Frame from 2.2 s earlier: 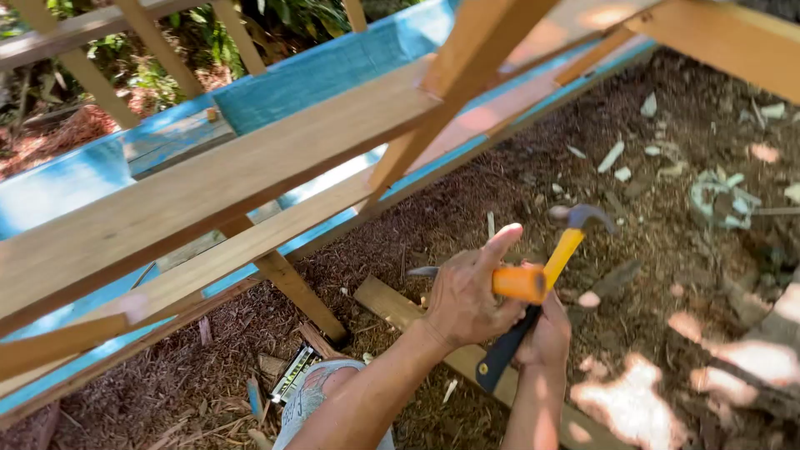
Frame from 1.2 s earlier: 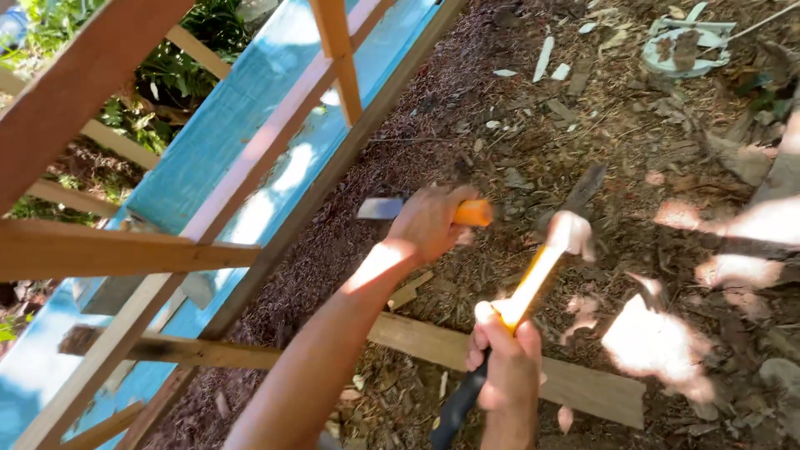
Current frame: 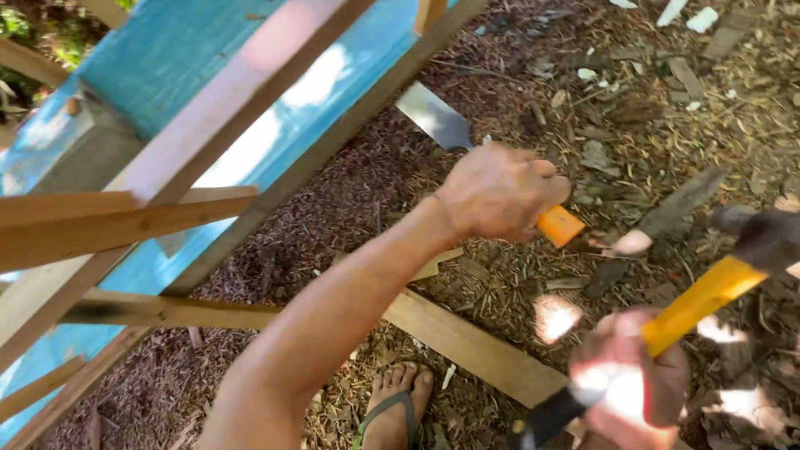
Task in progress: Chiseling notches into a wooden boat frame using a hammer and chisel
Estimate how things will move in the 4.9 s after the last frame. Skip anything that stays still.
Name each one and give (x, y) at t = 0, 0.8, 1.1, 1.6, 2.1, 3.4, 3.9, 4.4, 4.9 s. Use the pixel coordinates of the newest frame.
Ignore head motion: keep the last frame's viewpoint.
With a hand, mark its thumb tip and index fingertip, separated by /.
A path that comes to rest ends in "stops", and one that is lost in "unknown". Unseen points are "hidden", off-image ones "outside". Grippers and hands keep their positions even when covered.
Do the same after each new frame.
orange-handled chisel: (492, 165) (495, 140) (489, 142) (488, 141) (481, 141) (476, 156) (477, 149) (458, 169) (457, 170)
yellow and black claw hammer: (658, 335) (586, 314) (608, 370) (617, 378) (515, 294) (684, 430) (544, 328) (593, 415) (619, 431)
left hand: (543, 207)/(540, 200) (540, 175)/(537, 181) (540, 180)/(535, 182) (535, 183)/(536, 180) (528, 196)/(529, 179) (524, 190)/(520, 185) (524, 183)/(520, 176) (502, 206)/(501, 194) (509, 214)/(504, 197)
right hand: (624, 328)/(621, 353) (597, 306)/(554, 314) (629, 410)/(599, 341) (615, 353)/(604, 355) (515, 286)/(488, 276) (613, 356)/(606, 345) (569, 324)/(502, 335) (616, 448)/(586, 393) (630, 341)/(620, 396)

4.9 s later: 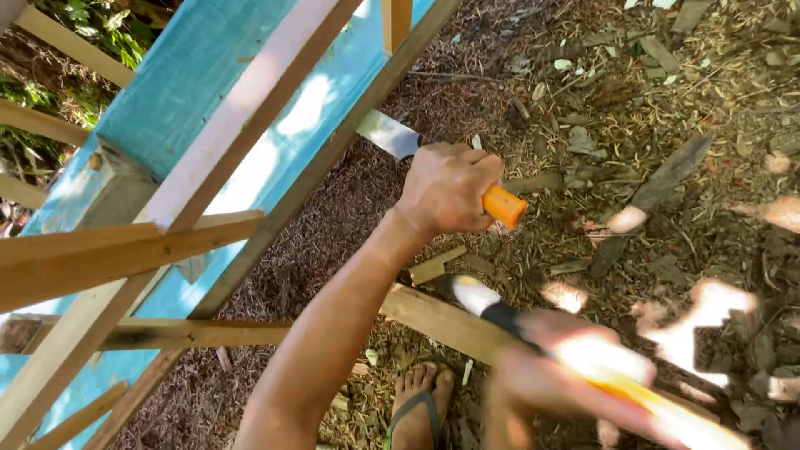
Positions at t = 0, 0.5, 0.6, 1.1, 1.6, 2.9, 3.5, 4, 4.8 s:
orange-handled chisel: (441, 166) (425, 182) (420, 187) (423, 186) (417, 192) (402, 202) (391, 223) stops
yellow and black claw hammer: (600, 379) (528, 321) (592, 348) (502, 325) (464, 334) (629, 421) (520, 358) (443, 346) (506, 349)
left hand: (495, 201)/(487, 185) (482, 210)/(476, 203) (472, 218)/(466, 209) (476, 212)/(467, 199) (475, 213)/(460, 210) (464, 233)/(450, 219) (449, 244)/(436, 245) (439, 256)/(426, 253) (446, 247)/(434, 248)
right hand: (602, 297)/(600, 347) (555, 326)/(499, 328) (604, 392)/(521, 358) (503, 337)/(484, 342) (474, 310)/(440, 343) (527, 381)/(512, 386) (547, 375)/(487, 366) (454, 345)/(423, 367) (532, 350)/(480, 358)

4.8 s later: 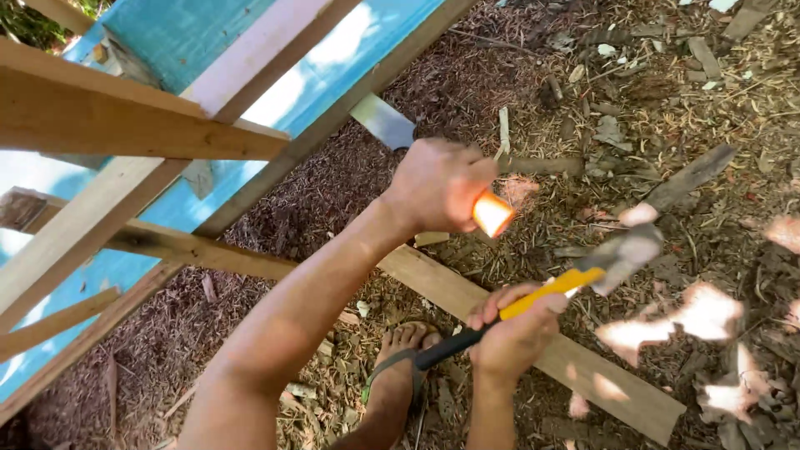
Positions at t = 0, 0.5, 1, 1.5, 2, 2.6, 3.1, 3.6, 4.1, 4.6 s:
orange-handled chisel: (432, 165) (419, 181) (420, 185) (410, 191) (398, 199) (398, 202) (382, 209) (392, 207) (383, 211) (380, 207)
yellow and black claw hammer: (531, 302) (495, 332) (550, 392) (529, 320) (423, 322) (436, 330) (550, 374) (562, 377) (452, 320) (503, 379)
left hand: (486, 199)/(475, 197) (467, 213)/(456, 216) (465, 214)/(457, 219) (455, 216)/(456, 212) (446, 229)/(437, 227) (445, 221)/(437, 215) (430, 242)/(427, 233) (432, 225)/(432, 227) (428, 246)/(429, 226) (441, 250)/(437, 235)
right hand: (559, 304)/(502, 309) (490, 366)/(467, 328) (516, 346)/(496, 361) (549, 324)/(496, 325) (429, 319)/(401, 341) (441, 317)/(415, 344) (584, 411)/(521, 366) (527, 397)/(510, 361) (462, 309)/(421, 335) (536, 397)/(462, 365)

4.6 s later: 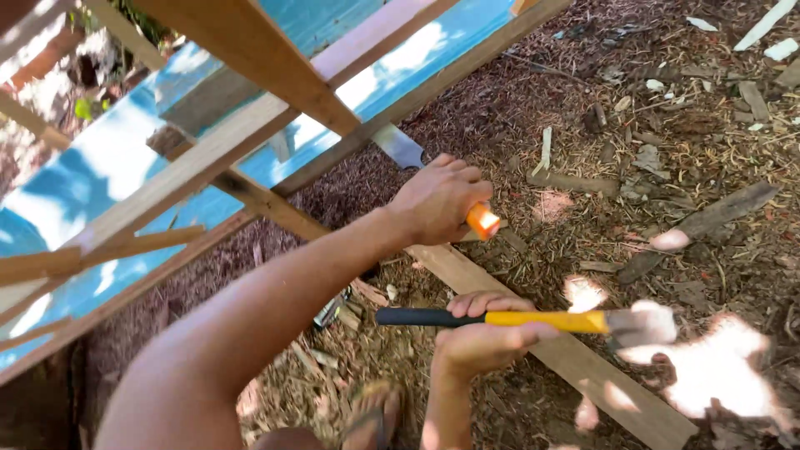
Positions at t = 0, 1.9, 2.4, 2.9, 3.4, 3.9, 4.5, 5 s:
orange-handled chisel: (436, 179) (419, 199) (414, 201) (413, 205) (410, 203) (410, 202) (407, 212) (398, 214)
yellow and black claw hammer: (525, 320) (431, 312) (424, 316) (469, 389) (450, 350) (431, 319) (462, 365) (416, 337)
left hand: (482, 222)/(481, 209) (450, 232)/(449, 221) (454, 233)/(445, 223) (439, 236)/(439, 233) (437, 239)/(435, 230) (447, 236)/(439, 232) (439, 237)/(441, 238) (430, 244)/(425, 243)
right hand: (552, 334)/(490, 309) (449, 311)/(411, 317) (429, 308)/(402, 318) (489, 403)/(460, 384) (455, 360)/(423, 355) (432, 320)/(406, 335) (479, 370)/(442, 365) (411, 328)/(389, 348)

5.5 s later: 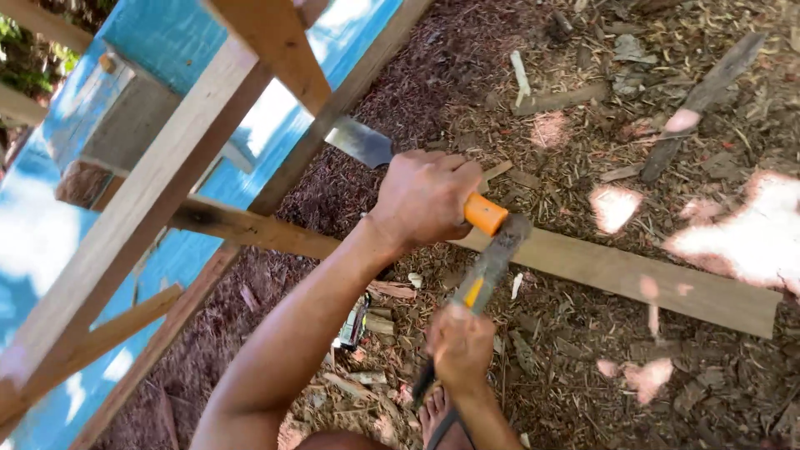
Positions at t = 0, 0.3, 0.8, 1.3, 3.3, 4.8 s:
orange-handled chisel: (419, 175) (418, 169) (412, 187) (400, 189) (410, 169) (392, 211)
yellow and black claw hammer: (465, 309) (525, 297) (619, 342) (640, 400) hidden (555, 355)
left hand: (465, 203)/(459, 201) (469, 197)/(466, 192) (457, 217)/(479, 182) (453, 212)/(444, 212) (466, 200)/(460, 186) (454, 232)/(475, 206)
right hand: (460, 307)/(438, 336) (531, 295)/(495, 317) (644, 370)/(560, 343) (661, 408)/(607, 390) unknown

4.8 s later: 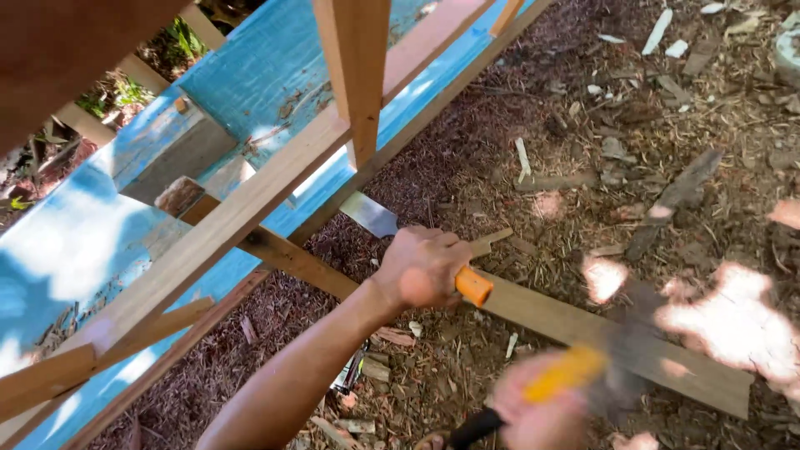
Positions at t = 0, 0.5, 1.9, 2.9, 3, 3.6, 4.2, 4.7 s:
orange-handled chisel: (416, 246) (421, 231) (403, 260) (417, 240) (407, 258) (396, 265) (394, 270) (388, 272)
yellow and black claw hammer: (544, 387) (480, 345) (529, 412) (475, 357) (481, 365) (456, 377) (455, 380) (497, 374)
left hand: (467, 269)/(484, 252) (474, 248)/(459, 261) (445, 289)/(441, 283) (462, 264)/(457, 262) (450, 285)/(447, 273) (434, 289)/(433, 287) (433, 293)/(435, 279) (441, 302)/(426, 291)
right hand: (595, 397)/(544, 379) (483, 341)/(465, 359) (508, 417)/(515, 419) (502, 347)/(462, 363) (509, 352)/(466, 365) (444, 371)/(433, 396) (453, 368)/(436, 393) (524, 370)/(480, 380)

